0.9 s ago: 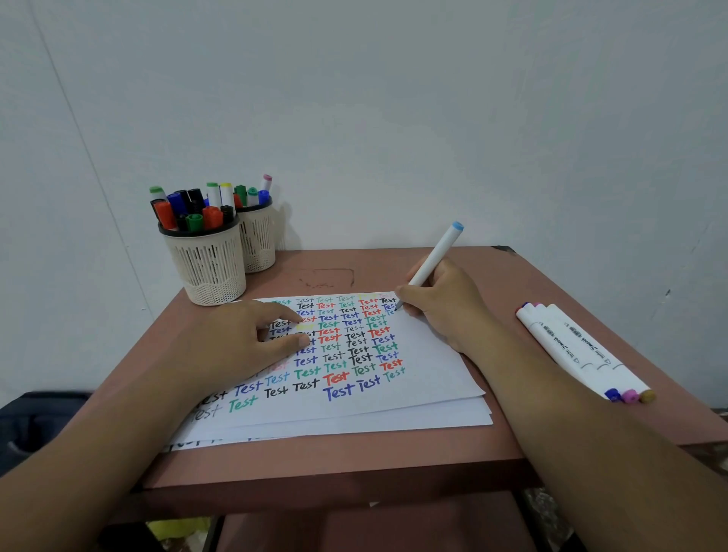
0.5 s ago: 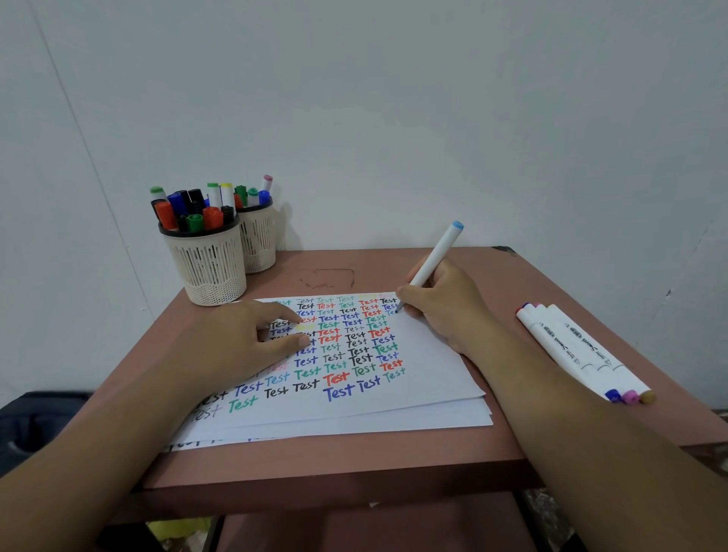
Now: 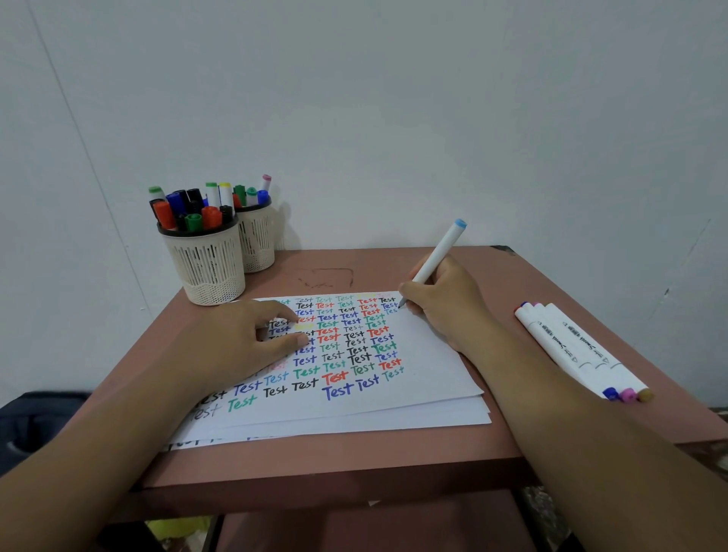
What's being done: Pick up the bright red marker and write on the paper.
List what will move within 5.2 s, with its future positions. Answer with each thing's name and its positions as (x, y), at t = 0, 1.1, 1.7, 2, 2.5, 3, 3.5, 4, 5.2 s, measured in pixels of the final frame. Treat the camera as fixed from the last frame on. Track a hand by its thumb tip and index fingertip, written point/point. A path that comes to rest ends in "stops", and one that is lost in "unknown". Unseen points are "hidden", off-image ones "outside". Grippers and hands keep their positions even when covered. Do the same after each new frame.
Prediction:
white marker with bright blue end: (436, 257) (439, 256) (378, 282) (363, 286) (347, 300) (339, 300) (335, 308) (310, 256) (253, 160)
white and blue marker cap: hidden (274, 302) (283, 306) (289, 307) (290, 313) (286, 313) hidden hidden hidden
left hand: (306, 331)/(300, 316) (277, 308)/(284, 301) (287, 313)/(275, 325) (286, 312)/(279, 323) (288, 310)/(304, 306) (279, 308)/(286, 319) (284, 307)/(289, 311) (279, 296)/(251, 249) (271, 300)/(257, 274)
right hand: (406, 290)/(413, 280) (398, 282)/(411, 272) (366, 291)/(360, 285) (357, 296)/(354, 288) (341, 318)/(338, 299) (328, 314)/(327, 295) (340, 322)/(334, 307) (321, 268)/(280, 229) (253, 170)/(248, 128)

